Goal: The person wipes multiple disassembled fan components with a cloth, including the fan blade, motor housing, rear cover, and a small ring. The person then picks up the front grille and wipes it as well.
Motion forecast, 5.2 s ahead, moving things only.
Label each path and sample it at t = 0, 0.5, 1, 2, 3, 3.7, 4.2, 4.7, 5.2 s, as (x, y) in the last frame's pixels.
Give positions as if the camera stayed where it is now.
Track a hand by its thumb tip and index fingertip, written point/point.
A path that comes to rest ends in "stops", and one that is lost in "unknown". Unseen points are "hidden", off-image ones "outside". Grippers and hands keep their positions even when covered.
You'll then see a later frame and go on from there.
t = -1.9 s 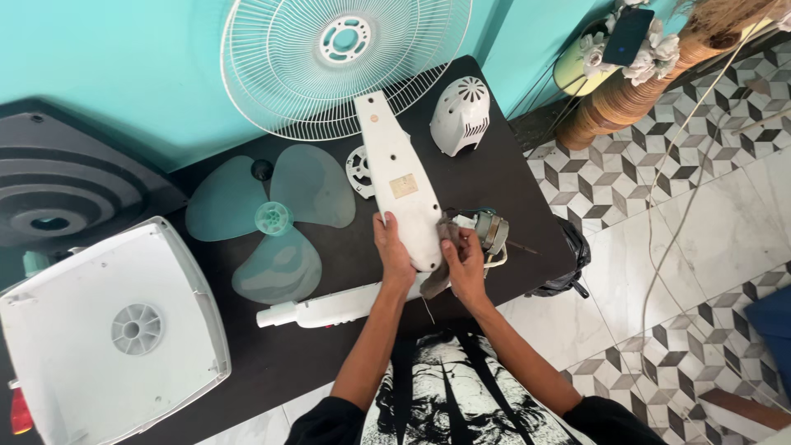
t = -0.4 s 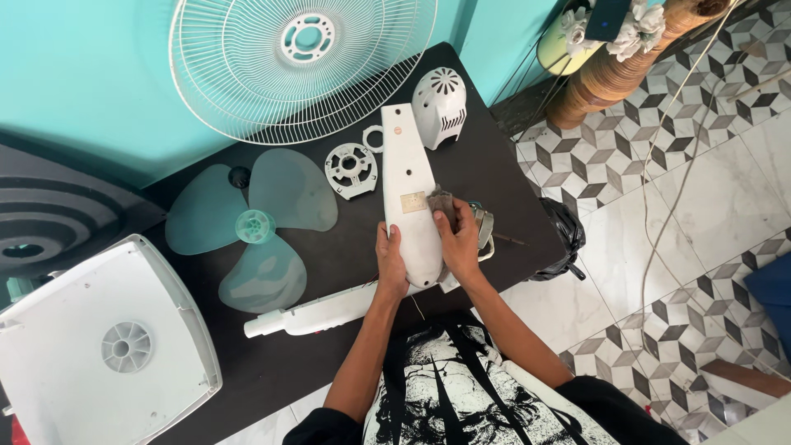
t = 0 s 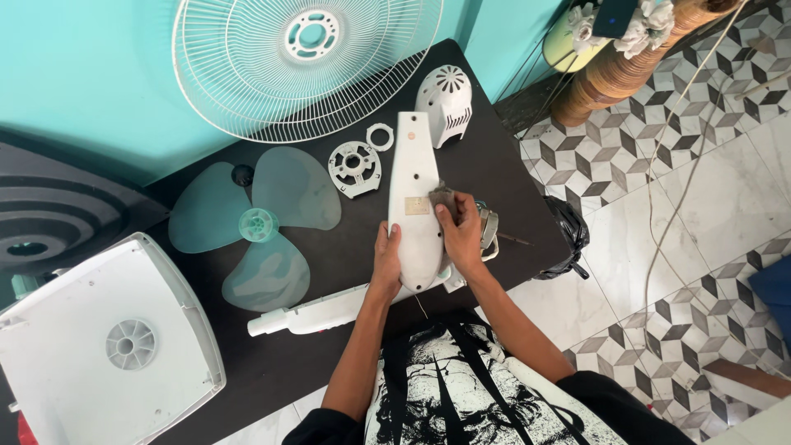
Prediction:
long white plastic fan neck cover: (417, 201) (432, 227) (435, 232) (433, 223) (404, 191) (369, 180) (353, 176) (362, 170) (405, 193)
gray cleaning cloth: (444, 205) (465, 163) (467, 148) (456, 129) (421, 184) (415, 220) (410, 234) (387, 227) (368, 160)
left hand: (395, 224)/(405, 229) (407, 246)/(413, 251) (408, 249)/(416, 251) (407, 245)/(416, 240) (388, 218)/(397, 225) (361, 212)/(370, 209) (345, 216)/(361, 194) (357, 220)/(367, 204) (373, 233)/(404, 221)
right hand: (439, 206)/(446, 196) (460, 163)/(471, 155) (469, 154)/(471, 139) (459, 135)/(451, 123) (428, 196)/(428, 178) (421, 231)/(421, 209) (416, 253)/(410, 229) (397, 246)/(387, 224) (373, 179)/(368, 170)

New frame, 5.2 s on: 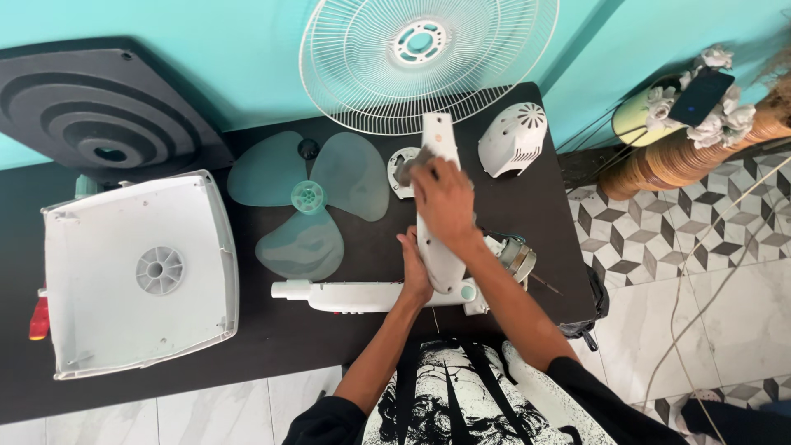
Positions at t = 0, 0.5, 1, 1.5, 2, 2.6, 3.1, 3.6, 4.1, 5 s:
long white plastic fan neck cover: (439, 208) (432, 218) (438, 215) (431, 208) (407, 179) (389, 173) (381, 179) (391, 181) (400, 190) (417, 190)
gray cleaning cloth: (417, 166) (426, 146) (440, 138) (432, 170) (420, 222) (422, 240) (425, 245) (430, 248) (439, 258) (447, 239)
left hand: (399, 236)/(430, 234) (410, 243)/(418, 246) (414, 237)/(423, 242) (399, 231)/(417, 231) (378, 204)/(397, 203) (366, 204)/(382, 191) (363, 206)/(381, 191) (371, 210)/(396, 197) (378, 218)/(397, 206) (390, 214)/(409, 206)
right hand: (416, 184)/(414, 174) (436, 168)/(433, 152) (454, 159)/(449, 146) (445, 190)/(440, 181) (434, 233)/(430, 230) (429, 257)/(433, 245) (429, 266)/(427, 261) (426, 262)/(437, 250) (444, 246)/(448, 242) (448, 226)/(451, 222)

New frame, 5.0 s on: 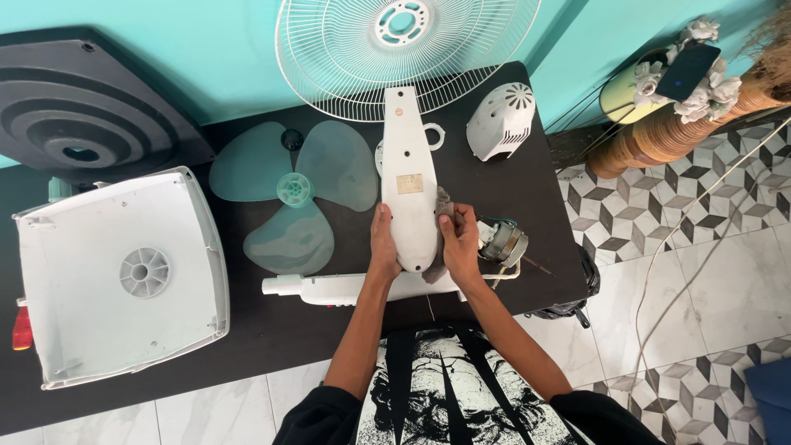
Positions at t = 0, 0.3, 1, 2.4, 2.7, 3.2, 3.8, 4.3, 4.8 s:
long white plastic fan neck cover: (409, 179) (407, 180) (429, 184) (436, 192) (441, 200) (431, 189) (435, 215) (440, 222) (432, 204)
gray cleaning cloth: (441, 229) (440, 219) (442, 209) (445, 208) (457, 188) (442, 197) (473, 151) (483, 145) (445, 167)
left hand: (382, 205)/(401, 196) (407, 214)/(405, 200) (424, 217)/(425, 209) (429, 226)/(427, 210) (431, 235)/(431, 217) (424, 225)/(424, 206) (415, 246)/(422, 225) (426, 256)/(426, 232) (427, 235)/(426, 216)
right hand: (442, 215)/(444, 211) (438, 215)/(443, 207) (447, 222)/(451, 208) (442, 222)/(450, 211) (459, 197)/(464, 187) (446, 209)/(448, 195) (474, 161)/(481, 151) (482, 156)/(490, 147) (448, 188)/(439, 171)

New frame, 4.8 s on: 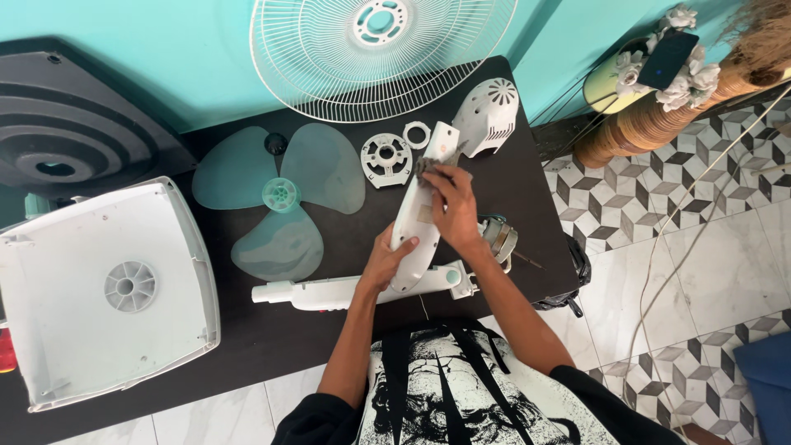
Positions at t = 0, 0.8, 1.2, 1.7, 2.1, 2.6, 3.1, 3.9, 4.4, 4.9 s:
long white plastic fan neck cover: (421, 208) (409, 197) (403, 189) (406, 186) (407, 182) (394, 179) (358, 178) (360, 198) (379, 208) (412, 199)
gray cleaning cloth: (433, 171) (411, 174) (442, 195) (442, 197) (443, 193) (423, 178) (428, 190) (436, 203) (451, 205) (480, 197)
left hand: (418, 239)/(416, 220) (412, 232)/(408, 217) (389, 229)/(395, 207) (371, 229)/(394, 203) (375, 222)/(386, 212) (395, 228)/(388, 211) (395, 224)/(378, 198) (415, 215)/(400, 197) (420, 222)/(408, 204) (337, 227)/(348, 209)
right hand: (437, 192)/(427, 176) (423, 185)/(410, 175) (440, 208)/(437, 188) (430, 222)/(437, 189) (432, 216)/(439, 184) (436, 197)/(427, 176) (440, 207)/(430, 192) (434, 214)/(458, 191) (452, 207)/(454, 190) (484, 193)/(485, 180)

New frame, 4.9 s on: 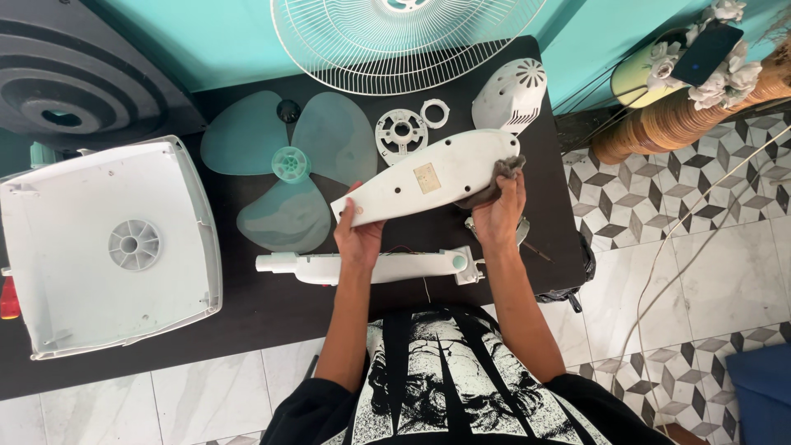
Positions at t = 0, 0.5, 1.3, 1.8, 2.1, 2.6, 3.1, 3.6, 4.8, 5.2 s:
long white plastic fan neck cover: (426, 178) (425, 165) (430, 164) (438, 161) (441, 152) (438, 144) (437, 154) (422, 148) (416, 158) (418, 157)
gray cleaning cloth: (497, 180) (480, 176) (483, 179) (462, 186) (460, 180) (453, 180) (462, 190) (447, 225) (442, 241) (441, 238)
left hand: (347, 201)/(359, 183) (356, 199)/(352, 182) (361, 197)/(356, 182) (385, 216)/(379, 189) (405, 222)/(390, 201) (412, 225)/(393, 201) (437, 240)/(420, 199) (439, 231)/(420, 200) (431, 239)/(413, 209) (429, 236)/(412, 206)
right hand: (501, 177)/(504, 164) (488, 170)/(493, 163) (494, 172)/(484, 156) (466, 182)/(462, 174) (454, 180)/(449, 172) (452, 190)/(455, 174) (462, 197)/(465, 182) (451, 225)/(453, 209) (445, 238)/(441, 222) (441, 232)/(439, 225)

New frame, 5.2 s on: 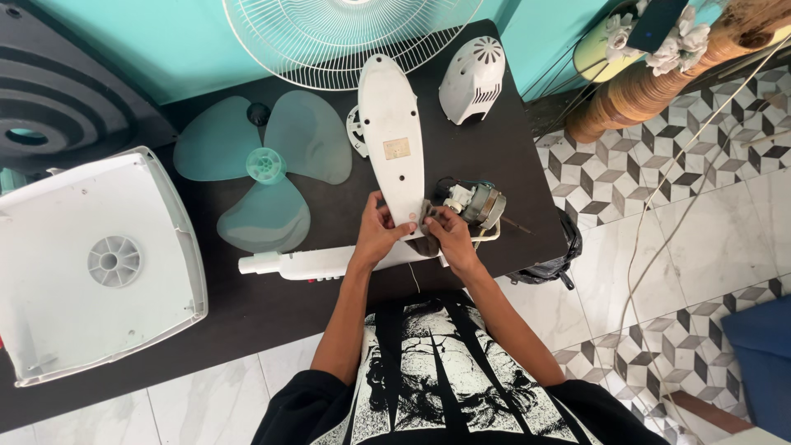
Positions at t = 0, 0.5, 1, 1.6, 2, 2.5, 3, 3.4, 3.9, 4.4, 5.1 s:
long white plastic fan neck cover: (395, 147) (418, 154) (416, 175) (398, 184) (392, 196) (388, 199) (388, 188) (392, 185) (392, 189) (396, 185) (401, 175)
gray cleaning cloth: (428, 226) (435, 219) (427, 219) (437, 214) (455, 208) (453, 214) (451, 205) (451, 207) (452, 209) (456, 198) (439, 206)
left hand: (415, 225)/(395, 197) (416, 235)/(401, 201) (403, 226)/(384, 212) (371, 237)/(351, 194) (355, 246)/(343, 198) (349, 241)/(343, 194) (348, 227)/(342, 182) (355, 224)/(347, 180) (355, 227)/(348, 187) (355, 224)/(351, 186) (381, 217)/(374, 200)
right hand: (428, 220)/(425, 214) (444, 199)/(435, 197) (440, 198)/(434, 196) (458, 186)/(453, 177) (451, 171)/(453, 154) (441, 181)/(449, 174) (441, 166)/(447, 166) (443, 163)/(452, 161) (445, 165)/(451, 167) (461, 152)/(462, 152) (436, 203)/(443, 195)

